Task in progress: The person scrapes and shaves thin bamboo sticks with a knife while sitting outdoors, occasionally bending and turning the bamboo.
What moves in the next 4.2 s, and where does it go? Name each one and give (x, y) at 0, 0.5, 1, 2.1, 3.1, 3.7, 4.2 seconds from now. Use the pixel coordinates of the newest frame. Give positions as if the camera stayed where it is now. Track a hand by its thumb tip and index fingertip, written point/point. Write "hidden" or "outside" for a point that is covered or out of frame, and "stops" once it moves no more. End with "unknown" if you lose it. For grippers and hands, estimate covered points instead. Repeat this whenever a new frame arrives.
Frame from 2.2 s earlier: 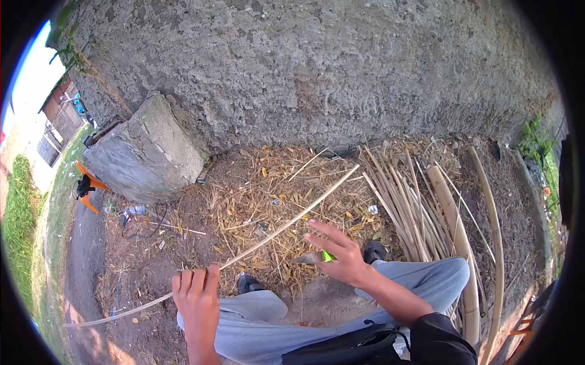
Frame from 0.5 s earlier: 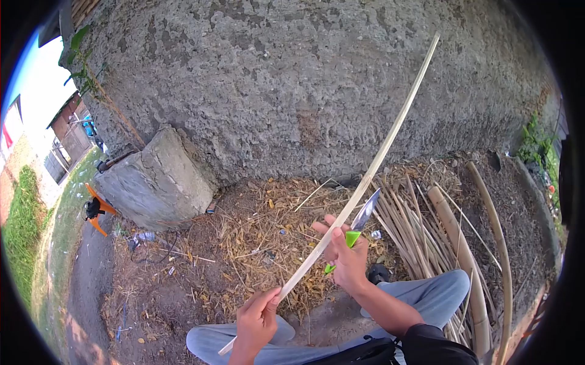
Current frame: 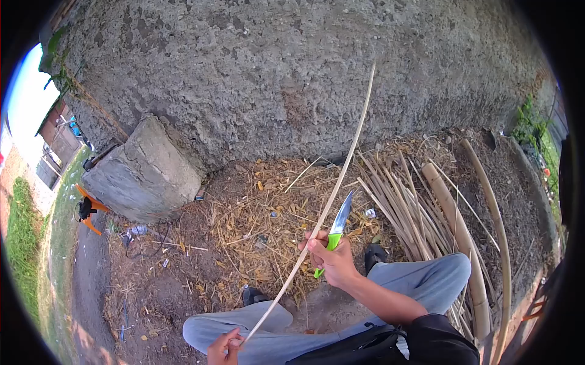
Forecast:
thin bamboo strip: (324, 214) (311, 244) (298, 228) (301, 243) (305, 246) (301, 256) (300, 261)
green-handled knife: (335, 235) (321, 256) (302, 275) (298, 295) (310, 276) stops
left hand: (239, 343)/(236, 334) (287, 313)/(271, 298) (283, 317)/(288, 310) (286, 321)/(291, 316) (290, 338)/(293, 333) (282, 348)/(287, 352) (282, 357)/(285, 358)
right hand: (310, 242)/(304, 234) (294, 266)/(298, 266) (302, 282)/(304, 269) (299, 300)/(301, 288) (307, 281)/(311, 272) stops

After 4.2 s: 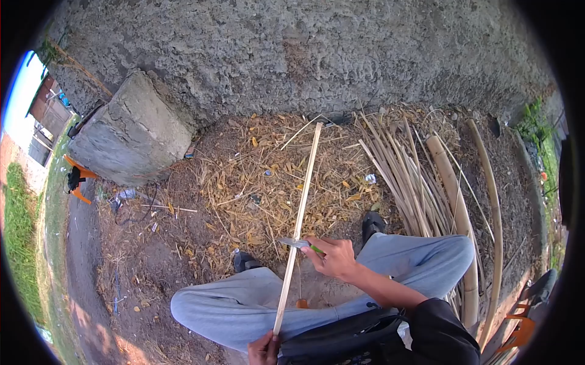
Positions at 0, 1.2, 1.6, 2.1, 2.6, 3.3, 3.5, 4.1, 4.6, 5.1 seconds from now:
thin bamboo strip: (298, 228) (301, 245) (306, 253) (302, 257) (301, 261) (282, 221) (286, 207) stops
green-handled knife: (308, 245) (319, 221) (331, 199) (334, 184) (341, 176) (336, 210) (333, 216) (330, 221) (327, 228) (300, 282)
left hand: (276, 336)/(279, 336) (271, 350)/(275, 352) (270, 357)/(272, 363) (267, 361)/(271, 364) (265, 361)/outside (272, 330)/(279, 333) (278, 318)/(285, 319) (283, 309)/(288, 308) (284, 308)/(288, 305) (285, 303)/(291, 299)
right hand: (305, 248)/(308, 239) (316, 226)/(320, 217) (328, 202)/(332, 196) (330, 186)/(333, 182) (343, 173)/(339, 175) (342, 197)/(320, 217) (338, 203)/(316, 223) (334, 208)/(318, 220) (328, 220)/(316, 232) (299, 288)/(296, 272)

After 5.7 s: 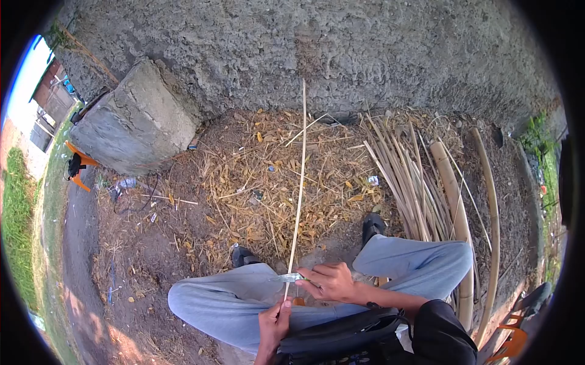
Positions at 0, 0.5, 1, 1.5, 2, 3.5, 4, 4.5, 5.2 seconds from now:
thin bamboo strip: (300, 201) (300, 201) (302, 211) (318, 218) (316, 228) hidden hidden hidden (290, 221)
green-handled knife: (302, 276) (303, 273) (305, 266) (327, 228) (332, 216) hidden hidden hidden (323, 242)
left hand: (287, 302)/(290, 299) (288, 304)/(291, 303) (289, 306)/(291, 304) (290, 311)/(289, 325) (277, 332)/(278, 328) unknown
right hand: (300, 283)/(298, 269) (301, 278)/(302, 265) (303, 274)/(305, 262) (324, 233)/(328, 224) (330, 223)/(334, 214) unknown

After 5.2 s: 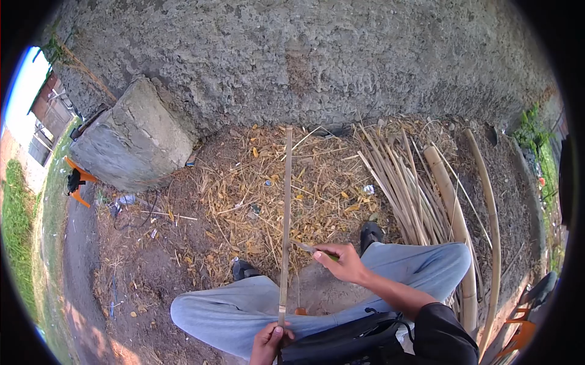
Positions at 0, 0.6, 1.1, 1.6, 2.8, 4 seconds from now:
thin bamboo strip: (286, 233) (296, 227) (300, 223) (297, 228) (312, 239) (285, 238)
green-handled knife: (319, 252) (301, 289) (301, 290) (306, 270) (332, 225) (367, 191)
left hand: (279, 325)/(289, 333) (281, 312)/(293, 310) (282, 312)/(295, 310) (282, 313)/(294, 313) (277, 333)/(287, 334) (263, 344)/(272, 345)
right hand: (317, 253)/(315, 248) (301, 296)/(296, 283) (299, 297)/(297, 285) (303, 277)/(304, 265) (332, 228)/(335, 221) (368, 198)/(363, 195)

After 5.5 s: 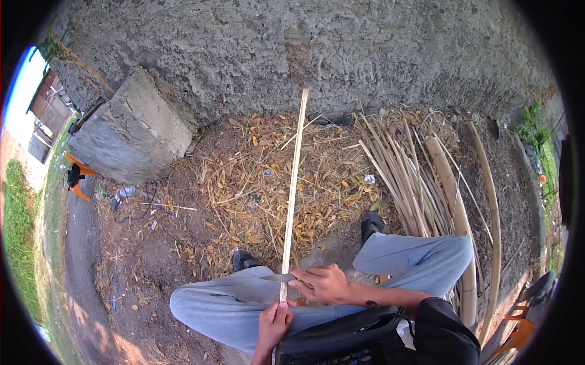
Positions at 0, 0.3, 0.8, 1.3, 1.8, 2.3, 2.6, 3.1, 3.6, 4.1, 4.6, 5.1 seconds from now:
thin bamboo strip: (291, 210) (283, 210) (292, 215) (301, 222) (308, 227) (310, 241) (316, 247) (313, 257) (308, 262) (293, 239) (277, 220) (297, 214)
green-handled knife: (293, 277) (293, 284) (298, 266) (308, 251) (318, 235) (330, 219) (340, 207) (345, 197) (354, 186) (364, 196) (330, 228) (299, 282)
left hand: (284, 302)/(294, 306) (280, 301)/(291, 306) (285, 305)/(293, 309) (287, 316)/(293, 325) (283, 328)/(288, 331) (277, 339)/(280, 339) (279, 347)/(281, 347) (271, 353)/(274, 356) (265, 355)/(270, 355) (269, 337)/(274, 347) (278, 309)/(288, 306) (280, 296)/(292, 294)
right hand: (293, 285)/(293, 272) (293, 290)/(293, 277) (297, 274)/(298, 262) (306, 256)/(309, 246) (318, 239)/(320, 230) (330, 222)/(333, 214) (339, 210)/(342, 204) (345, 199)/(348, 194) (353, 187)/(356, 184) (369, 185)/(357, 190) (325, 229)/(324, 231) (297, 287)/(297, 275)

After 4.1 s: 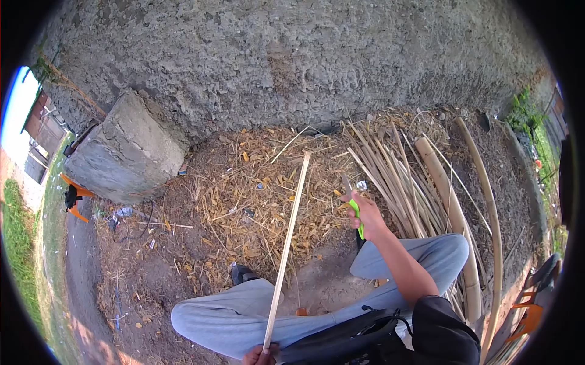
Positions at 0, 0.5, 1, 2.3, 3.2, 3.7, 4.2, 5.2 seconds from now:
thin bamboo strip: (286, 251) (268, 233) (287, 226) (287, 229) (296, 234) (298, 247) (306, 258) (309, 277)
green-handled knife: (353, 203) (321, 238) (293, 292) (296, 282) (308, 249) (313, 241) (327, 220) (339, 199)
left hand: (268, 346)/(274, 356) (275, 319)/(285, 315) (276, 306)/(288, 304) (280, 311)/(292, 312) (279, 326)/(287, 336) (276, 338)/(286, 344) (269, 352)/outside (264, 363)/outside
right hand: (357, 192)/(345, 198) (316, 239)/(316, 240) (292, 297)/(291, 285) (294, 288)/(294, 276) (309, 253)/(309, 242) (311, 245)/(314, 236) (326, 222)/(329, 216) (339, 200)/(342, 199)

